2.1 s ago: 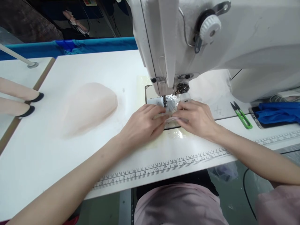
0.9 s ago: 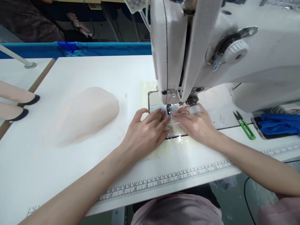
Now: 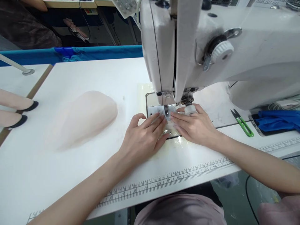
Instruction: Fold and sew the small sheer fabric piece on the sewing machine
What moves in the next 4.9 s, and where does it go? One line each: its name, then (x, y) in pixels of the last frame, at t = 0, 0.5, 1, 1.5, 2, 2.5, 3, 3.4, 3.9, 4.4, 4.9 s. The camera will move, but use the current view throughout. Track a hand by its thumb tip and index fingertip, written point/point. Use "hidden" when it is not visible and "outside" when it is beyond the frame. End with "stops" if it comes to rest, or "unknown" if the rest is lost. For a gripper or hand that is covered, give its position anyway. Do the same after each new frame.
left hand: (167, 131)/(168, 122) (168, 130)/(168, 119) (170, 131)/(169, 119) (171, 141)/(171, 125) (169, 131)/(170, 120) (171, 134)/(171, 119) (171, 133)/(171, 119) (169, 134)/(172, 120) (167, 134)/(170, 127) (164, 127)/(168, 122) (168, 116)/(167, 116)
right hand: (175, 124)/(171, 118) (175, 122)/(171, 115) (172, 124)/(173, 114) (190, 114)/(179, 113) (180, 128)/(170, 128) (184, 120)/(172, 117) (184, 120)/(172, 116) (183, 121)/(170, 119) (180, 125)/(172, 127) (173, 120)/(170, 123) (172, 115)/(170, 116)

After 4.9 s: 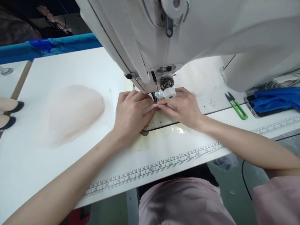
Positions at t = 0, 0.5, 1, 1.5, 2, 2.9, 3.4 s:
sheer pale pink fabric piece: (154, 107) (153, 106) (151, 105) (151, 104) (150, 105) (151, 103) (143, 106)
left hand: (156, 105)/(155, 105) (152, 125)/(159, 116) (151, 124)/(158, 114) (151, 120)/(158, 111) (152, 126)/(160, 117) (152, 116)/(155, 106) (131, 109)/(137, 109)
right hand: (159, 104)/(158, 105) (162, 121)/(159, 118) (162, 121)/(158, 116) (162, 116)/(158, 113) (171, 109)/(159, 110) (172, 105)/(161, 105) (169, 109)/(156, 106)

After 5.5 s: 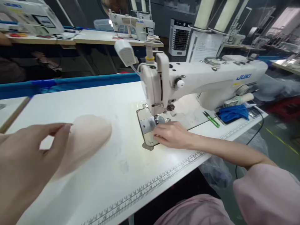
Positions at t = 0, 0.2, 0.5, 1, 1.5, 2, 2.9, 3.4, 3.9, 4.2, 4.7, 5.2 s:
sheer pale pink fabric piece: hidden (184, 106) (185, 107) (199, 141) (185, 169) (170, 150) (167, 145) (168, 146) (166, 150) (166, 152) (167, 151) (168, 150)
right hand: (155, 134)/(156, 136) (189, 113)/(181, 112) (190, 103)/(185, 105) (201, 139)/(202, 143) (178, 150)/(192, 150) (165, 135)/(166, 138) (167, 133)/(164, 131) (167, 133)/(163, 134) (169, 142)/(169, 144) (169, 140)/(172, 144) (163, 139)/(160, 132) (162, 138)/(163, 138)

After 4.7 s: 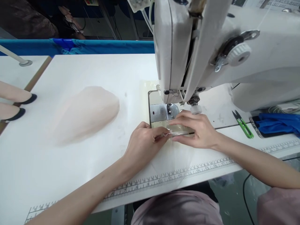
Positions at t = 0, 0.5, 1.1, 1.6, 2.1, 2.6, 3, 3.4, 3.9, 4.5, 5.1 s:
sheer pale pink fabric piece: (173, 153) (174, 152) (176, 141) (175, 138) (175, 131) (175, 130) (175, 129) (175, 130) (176, 129) (174, 127) (174, 132)
left hand: (168, 133)/(168, 135) (168, 132)/(168, 136) (168, 129)/(167, 120) (170, 133)/(175, 122) (173, 134)/(172, 120) (173, 130)/(173, 117) (173, 131)/(176, 117) (172, 129)/(174, 116) (173, 150)/(172, 137) (169, 126)/(171, 123) (173, 138)/(171, 137)
right hand: (171, 137)/(170, 125) (171, 135)/(172, 134) (174, 120)/(171, 123) (179, 119)/(173, 118) (181, 120)/(176, 118) (181, 119)/(175, 115) (181, 119)/(177, 116) (181, 118)/(178, 117) (184, 133)/(179, 130) (186, 123)/(177, 125) (183, 128)/(181, 133)

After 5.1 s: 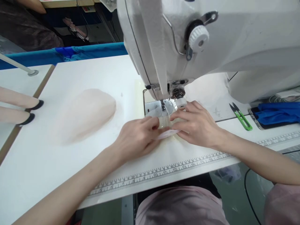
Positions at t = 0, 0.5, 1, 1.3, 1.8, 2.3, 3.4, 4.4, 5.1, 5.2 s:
sheer pale pink fabric piece: (167, 128) (165, 121) (164, 118) (165, 117) (165, 116) (164, 116) (162, 114) stops
left hand: (165, 133)/(164, 133) (162, 140)/(169, 130) (160, 128)/(167, 119) (158, 121)/(164, 113) (162, 125)/(167, 118) (159, 129)/(167, 119) (157, 123)/(165, 117) (158, 121)/(162, 113) (148, 119)/(160, 114) (147, 119)/(161, 113)
right hand: (175, 124)/(175, 129) (174, 127)/(173, 133) (174, 117)/(171, 122) (172, 112)/(169, 115) (171, 115)/(170, 119) (173, 119)/(170, 124) (171, 117)/(166, 118) (174, 113)/(167, 113) (172, 120)/(165, 120) (173, 121)/(165, 121)

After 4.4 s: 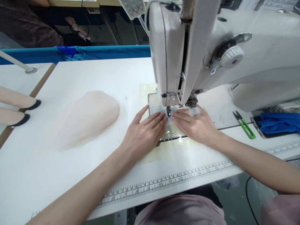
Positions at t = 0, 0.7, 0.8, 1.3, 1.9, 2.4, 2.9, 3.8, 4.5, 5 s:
sheer pale pink fabric piece: (169, 118) (168, 118) (168, 118) (171, 120) (171, 120) (171, 118) (170, 121) (169, 125) (170, 120) (169, 119)
left hand: (164, 126)/(169, 118) (155, 124)/(167, 119) (154, 124)/(168, 119) (167, 132)/(172, 121) (176, 138)/(175, 120) (176, 138)/(175, 118) (170, 144)/(174, 129) (166, 124)/(172, 122) (165, 138)/(175, 128) (166, 137)/(175, 127)
right hand: (181, 119)/(174, 119) (180, 126)/(171, 126) (180, 127)/(172, 127) (183, 123)/(176, 121) (182, 120)/(175, 117) (181, 120)/(174, 116) (175, 147)/(175, 132) (178, 124)/(175, 125) (180, 136)/(180, 141) (181, 134)/(179, 138)

